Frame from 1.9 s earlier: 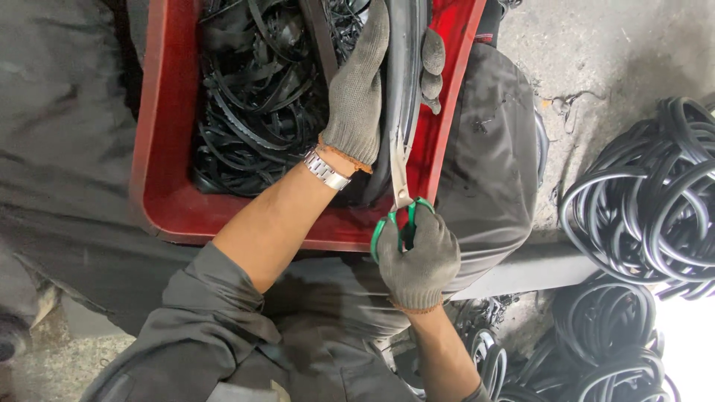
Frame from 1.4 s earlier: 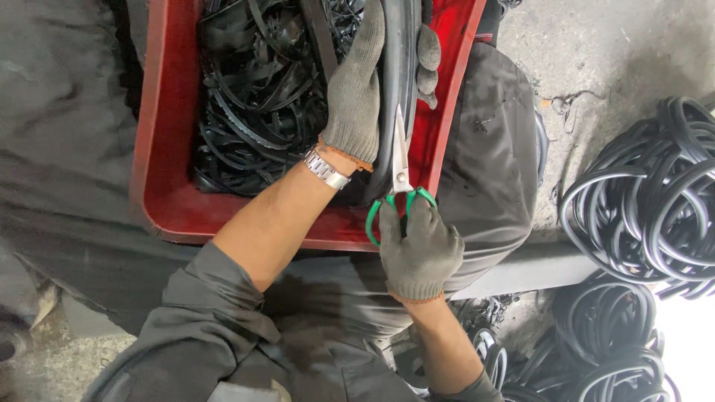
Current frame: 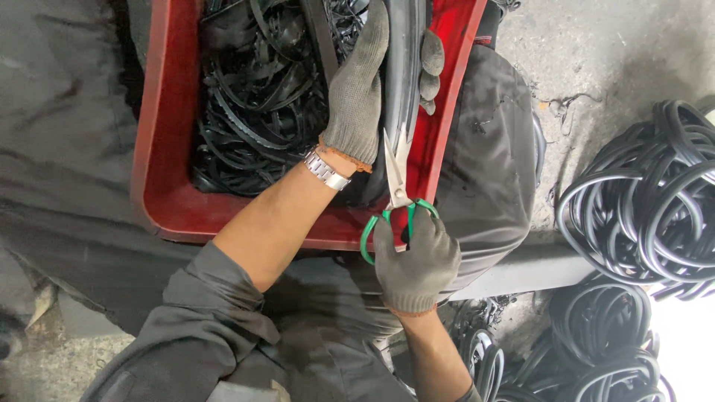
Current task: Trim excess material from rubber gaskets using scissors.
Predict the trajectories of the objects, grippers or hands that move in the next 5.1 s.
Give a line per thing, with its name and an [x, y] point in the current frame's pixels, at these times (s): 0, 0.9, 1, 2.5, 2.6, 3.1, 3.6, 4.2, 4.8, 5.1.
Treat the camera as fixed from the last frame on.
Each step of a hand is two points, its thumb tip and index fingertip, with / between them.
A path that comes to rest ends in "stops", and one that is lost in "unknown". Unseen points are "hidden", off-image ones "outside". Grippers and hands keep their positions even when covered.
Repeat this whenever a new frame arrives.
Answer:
green-handled scissors: [399, 198] [393, 220] [384, 221] [399, 122] [402, 134] [421, 168] [379, 191] [375, 170] [412, 110] [409, 123]
black rubber ring gasket: [400, 76] [380, 79] [374, 77] [367, 84] [347, 86] [421, 55] [373, 39] [361, 40] [382, 56] [271, 22]
left hand: [370, 18]/[423, 28] outside/[399, 14] [339, 1]/[379, 8] [346, 87]/[347, 39] [326, 43]/[348, 23] outside [376, 10]/outside [358, 37]/outside [367, 133]/[352, 61] [266, 56]/outside
right hand: [380, 220]/[406, 215] [384, 242]/[398, 225] [381, 242]/[394, 222] [394, 148]/[399, 140] [400, 156]/[401, 149] [415, 193]/[406, 183] [377, 210]/[383, 193] [368, 196]/[379, 181] [405, 137]/[411, 126] [395, 146]/[406, 133]

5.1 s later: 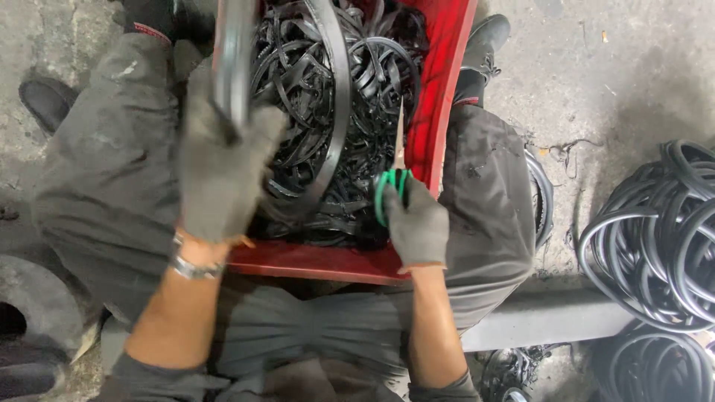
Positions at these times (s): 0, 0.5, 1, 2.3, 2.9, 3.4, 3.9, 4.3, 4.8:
green-handled scissors: [399, 164] [391, 161] [377, 162] hidden [393, 176] [401, 218] [380, 231] [377, 230] [380, 212]
black rubber ring gasket: [279, 95] [187, 141] [408, 71] [179, 121] [326, 93] [361, 108] [364, 114] stops
left hand: [274, 115]/[247, 77] [120, 197]/[132, 126] [217, 107]/[194, 87] [124, 80]/[230, 121] [289, 6]/[371, 59] [338, 68]/[381, 97] [340, 75]/[384, 105] [335, 75]/[380, 104] [337, 85]/[381, 110]
right hand: [389, 183]/[400, 174] [365, 163]/[374, 148] [494, 167]/[479, 153] [373, 153]/[378, 152] [392, 197]/[410, 197] [396, 245]/[408, 225] [369, 255]/[398, 232] [364, 249]/[391, 231] [364, 231]/[388, 226]

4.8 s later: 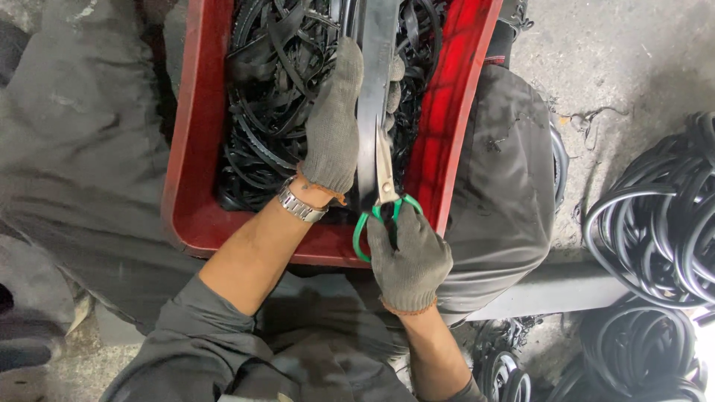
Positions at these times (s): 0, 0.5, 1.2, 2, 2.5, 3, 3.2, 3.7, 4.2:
green-handled scissors: [387, 193] [378, 214] [391, 168] [415, 196] [387, 205] [385, 202] [393, 192] [410, 170] [400, 222]
black rubber ring gasket: [374, 89] [364, 92] [376, 82] [413, 82] [392, 78] [386, 79] [394, 80] [399, 89] [398, 92]
left hand: [344, 44]/[397, 76] [335, 48]/[382, 66] [358, 96]/[393, 102] outside/[436, 20] [375, 44]/[400, 37] [366, 62]/[390, 55] [371, 92]/[390, 84] [383, 93]/[406, 69] outside/[438, 20]
right hand: [369, 217]/[395, 212] [368, 235]/[390, 221] [381, 191]/[396, 181] [412, 219]/[417, 200] [384, 230]/[398, 212] [369, 225]/[394, 223] [377, 215]/[399, 215] [405, 195]/[417, 179] [398, 245]/[403, 228]

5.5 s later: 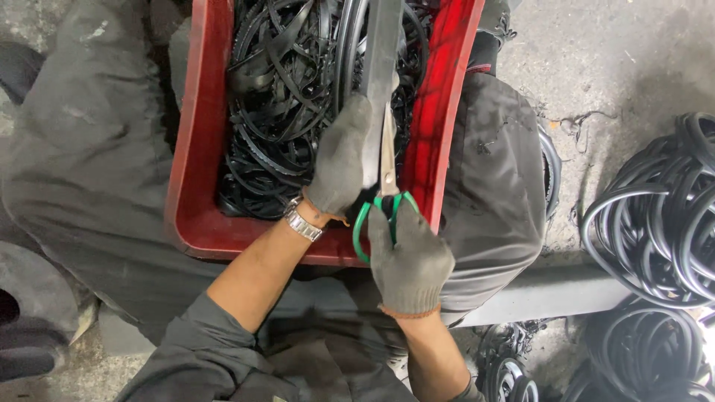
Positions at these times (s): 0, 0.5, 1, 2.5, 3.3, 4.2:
green-handled scissors: [389, 184] [397, 167] [401, 220] [380, 171] [376, 171] [407, 177]
black rubber ring gasket: [375, 89] [374, 102] [385, 86] [368, 81] [362, 77] [353, 102]
left hand: [360, 109]/[384, 114] [348, 56]/[380, 44] [364, 27]/[402, 49] [345, 90]/[362, 83] [349, 99]/[372, 100] [340, 19]/[380, 26]
right hand: [373, 207]/[391, 208] [394, 191]/[404, 178] [398, 242]/[405, 223] [368, 194]/[382, 192] [362, 194]/[377, 195] [412, 194]/[389, 191]

